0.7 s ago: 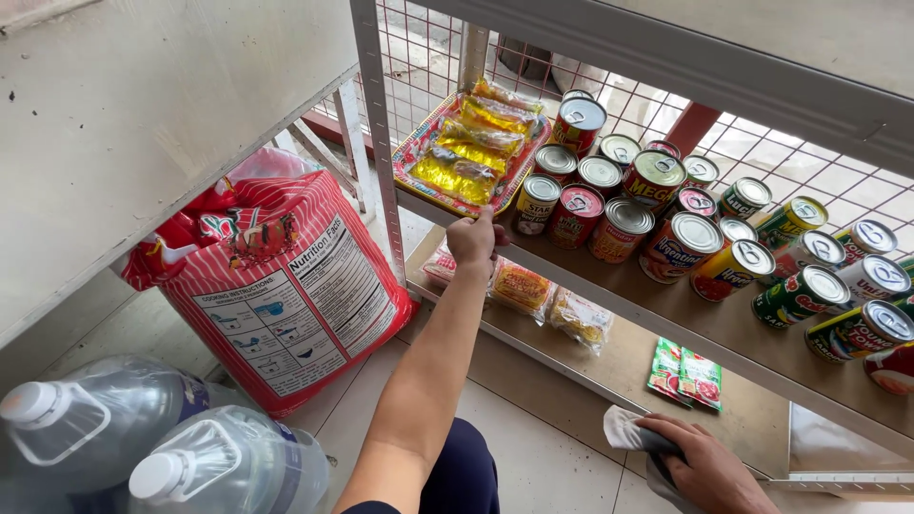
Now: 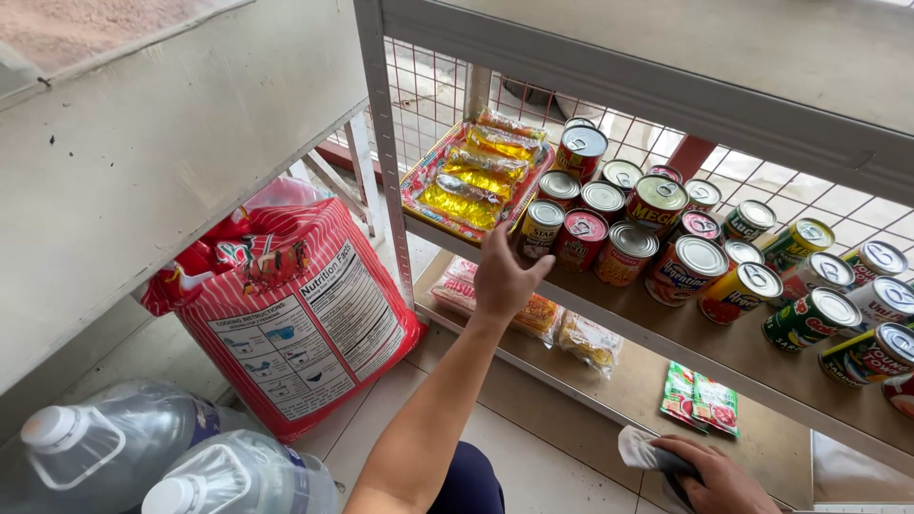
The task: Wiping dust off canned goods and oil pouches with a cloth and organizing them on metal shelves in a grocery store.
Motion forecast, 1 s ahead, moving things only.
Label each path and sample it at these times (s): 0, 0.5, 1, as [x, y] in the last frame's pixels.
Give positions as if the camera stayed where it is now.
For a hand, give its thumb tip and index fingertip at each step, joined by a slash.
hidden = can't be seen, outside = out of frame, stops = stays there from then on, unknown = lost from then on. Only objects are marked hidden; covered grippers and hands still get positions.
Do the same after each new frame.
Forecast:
gray and white cloth: [651, 457] [660, 471] [644, 438]
left hand: [548, 257]/[508, 230] [549, 252]/[523, 214] [647, 432]/[636, 400]
right hand: [679, 483]/[648, 442] [688, 487]/[661, 447] [661, 478]/[670, 410]

